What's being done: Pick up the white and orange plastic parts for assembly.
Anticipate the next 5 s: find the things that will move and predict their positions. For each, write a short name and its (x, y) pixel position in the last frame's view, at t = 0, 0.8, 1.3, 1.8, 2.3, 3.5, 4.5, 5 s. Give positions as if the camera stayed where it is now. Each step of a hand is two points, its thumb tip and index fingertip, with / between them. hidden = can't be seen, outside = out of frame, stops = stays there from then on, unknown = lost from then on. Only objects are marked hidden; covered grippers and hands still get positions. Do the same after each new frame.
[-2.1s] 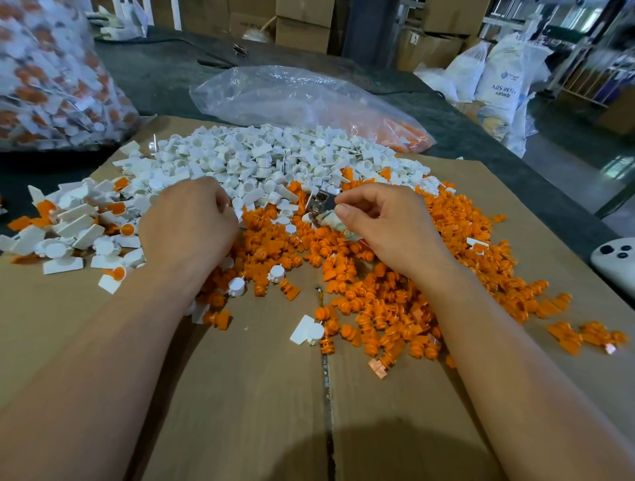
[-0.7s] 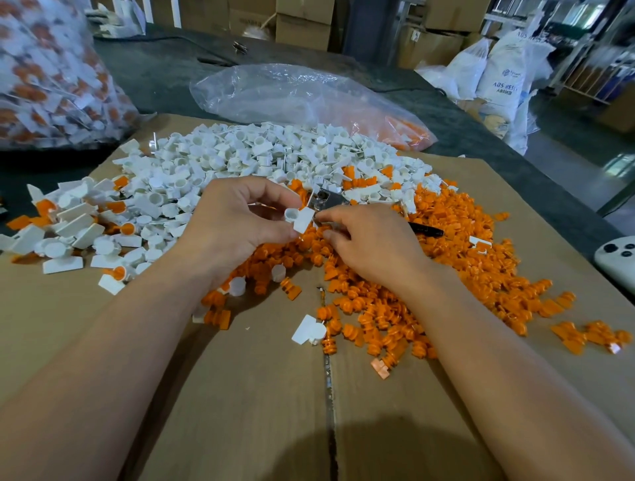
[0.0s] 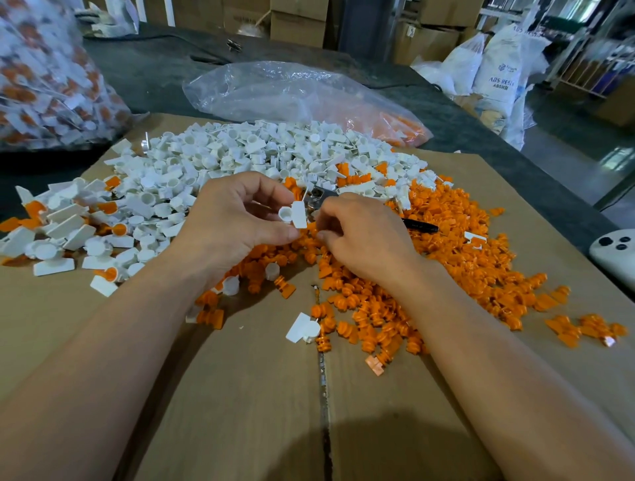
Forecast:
orange plastic insert: hidden (324, 200) (315, 205) (309, 207) (310, 209) (313, 195) (308, 206) (305, 216)
left hand: (301, 236)/(298, 204) (302, 237)/(288, 209) (309, 236)/(292, 208) (298, 233)/(290, 208) (299, 230)/(300, 180) (300, 225)/(300, 187) (305, 230)/(305, 195) (306, 232)/(307, 196)
right hand: (313, 229)/(314, 224) (318, 208)/(310, 176) (307, 210)/(304, 182) (314, 211)/(306, 195) (315, 213)/(309, 199) (317, 199)/(310, 170) (312, 204)/(303, 195) (303, 215)/(304, 216)

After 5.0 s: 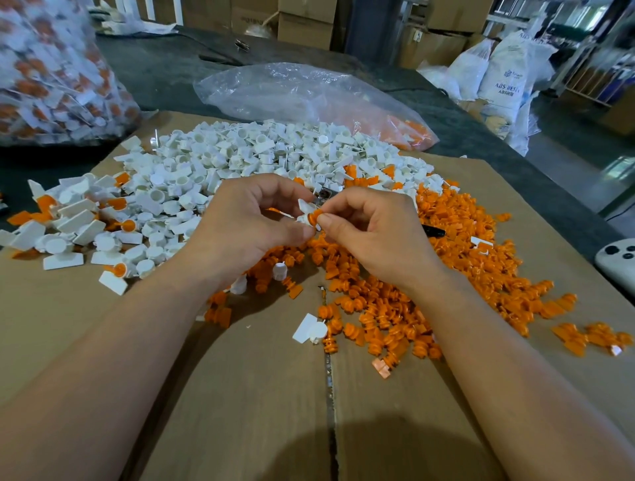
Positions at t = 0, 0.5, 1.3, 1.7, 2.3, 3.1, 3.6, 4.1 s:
left hand: (315, 233)/(317, 197) (319, 238)/(326, 199) (315, 228)/(311, 208) (319, 230)/(317, 209) (314, 214)/(321, 192) (327, 241)/(320, 198) (313, 224)/(314, 195) (313, 228)/(308, 209)
right hand: (312, 216)/(314, 217) (314, 219)/(324, 241) (321, 211)/(318, 215) (320, 213)/(321, 220) (324, 210)/(312, 194) (319, 210)/(309, 187) (317, 212)/(310, 183) (312, 219)/(305, 194)

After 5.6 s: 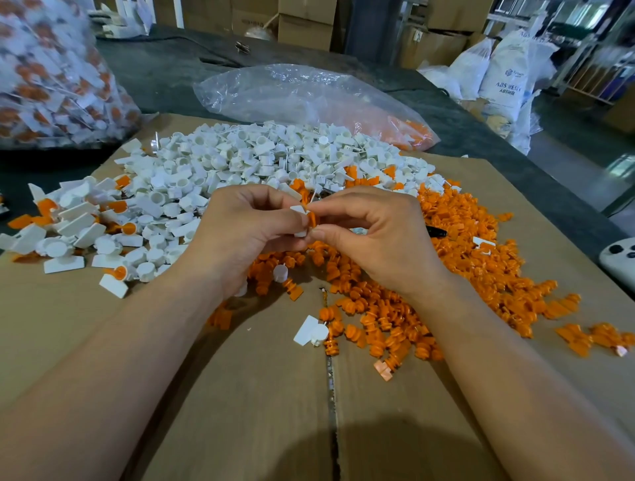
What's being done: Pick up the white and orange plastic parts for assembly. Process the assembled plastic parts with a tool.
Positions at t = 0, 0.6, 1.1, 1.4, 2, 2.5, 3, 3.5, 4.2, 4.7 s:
white plastic flip cap: (300, 211) (300, 220) (296, 217) (295, 213) (305, 205) (292, 194) (281, 189) (260, 174) (260, 178) (255, 182)
orange plastic insert: (312, 218) (306, 211) (303, 209) (302, 208) (317, 212) (304, 199) (291, 189) (272, 173) (271, 179) (266, 181)
pliers with red and black handles: (327, 197) (327, 197) (327, 197) (354, 226) (362, 218) (382, 170) (363, 174) (340, 198) (329, 208) (323, 212)
left hand: (309, 224)/(305, 218) (301, 219)/(299, 214) (300, 218)/(294, 212) (301, 217)/(300, 211) (312, 216)/(309, 209) (301, 203)/(295, 197) (290, 198)/(281, 190) (270, 179)/(263, 174) (272, 183)/(267, 179) (266, 188)/(263, 186)
right hand: (309, 227)/(305, 199) (317, 226)/(303, 193) (376, 186)/(375, 171) (360, 253)/(380, 202) (379, 238)/(390, 195) (384, 198)/(396, 190) (352, 193)/(380, 205) (333, 221)/(347, 222) (323, 230)/(355, 233) (318, 237)/(348, 241)

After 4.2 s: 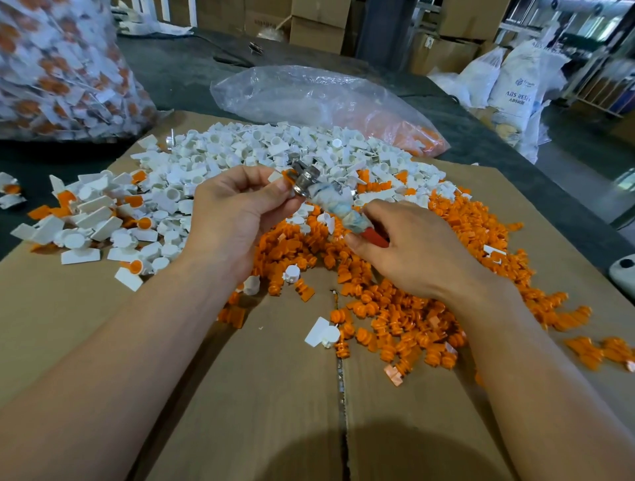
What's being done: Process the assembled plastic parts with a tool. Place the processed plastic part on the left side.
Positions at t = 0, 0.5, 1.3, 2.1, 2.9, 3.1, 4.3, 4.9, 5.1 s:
white plastic flip cap: (277, 178) (272, 183) (290, 193) (321, 229) (324, 227) (325, 226) (326, 227) (321, 222) (325, 211)
orange plastic insert: (288, 181) (283, 182) (298, 187) (327, 219) stops
pliers with red and black handles: (345, 211) (338, 215) (365, 201) (333, 198) stops
left hand: (288, 185)/(285, 180) (282, 189)/(280, 187) (295, 196)/(297, 192) (316, 224)/(320, 225) (318, 217)/(323, 216) (319, 216)/(323, 215) (320, 217)/(323, 216) (329, 233)/(326, 221) (327, 224)/(321, 216)
right hand: (337, 233)/(369, 237) (332, 239)/(362, 245) (354, 227)/(384, 216) (327, 244)/(322, 192) (321, 237)/(319, 196) (323, 236)/(318, 194) (323, 235)/(319, 196) (334, 234)/(323, 196) (328, 229)/(317, 195)

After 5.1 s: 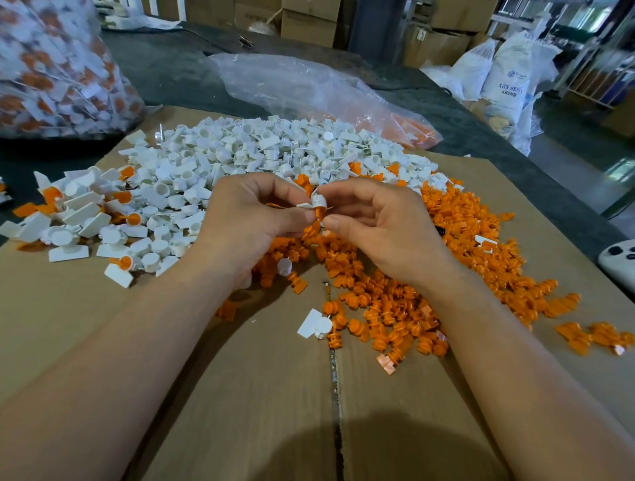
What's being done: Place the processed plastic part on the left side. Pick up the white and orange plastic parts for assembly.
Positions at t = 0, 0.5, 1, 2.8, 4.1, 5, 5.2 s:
orange plastic insert: (319, 213) hidden hidden (310, 193) hidden hidden hidden
left hand: (317, 216)/(311, 207) (325, 217)/(325, 204) (325, 216)/(325, 203) (302, 196)/(306, 190) (204, 166)/(206, 160) (249, 171)/(256, 161) (272, 165)/(281, 169)
right hand: (318, 221)/(307, 187) (328, 217)/(323, 195) (328, 218)/(323, 196) (322, 209)/(313, 185) (327, 207)/(322, 197) (329, 215)/(325, 212) (317, 242)/(313, 231)

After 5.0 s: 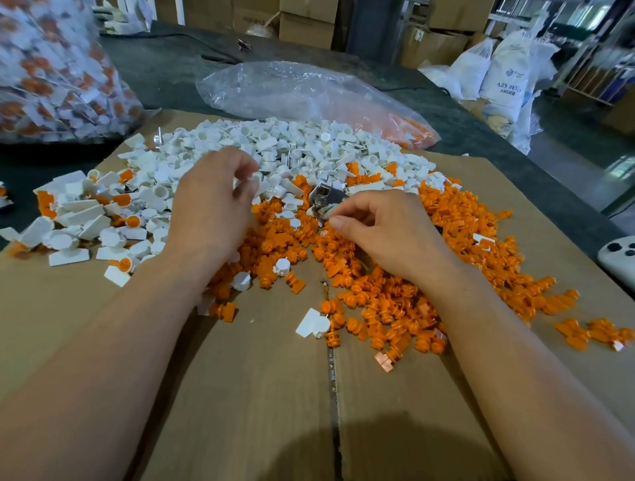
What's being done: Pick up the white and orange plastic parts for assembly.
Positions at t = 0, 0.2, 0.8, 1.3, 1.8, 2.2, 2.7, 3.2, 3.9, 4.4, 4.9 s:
white plastic flip cap: hidden (270, 190) (288, 195) (300, 199) (308, 203) (312, 207) (314, 213) (308, 205) stops
orange plastic insert: hidden hidden hidden (330, 213) (320, 208) (325, 211) (325, 215) (321, 211) (317, 211) (315, 214) (320, 211)
left hand: (246, 172)/(253, 163) (269, 166)/(278, 170) (294, 204)/(304, 179) (303, 207)/(300, 203) (316, 218)/(311, 211) (316, 219)/(317, 214) (320, 221)/(317, 220) (314, 211)/(312, 211) (310, 219)/(310, 213) stops
right hand: (326, 215)/(322, 212) (314, 242)/(310, 231) (317, 250)/(310, 248) (325, 206)/(323, 202) (323, 203)/(326, 201) (321, 208)/(334, 231) (319, 215)/(334, 234) (316, 215)/(326, 227) (313, 217)/(307, 189) (312, 220)/(306, 188) (314, 221)/(307, 182)

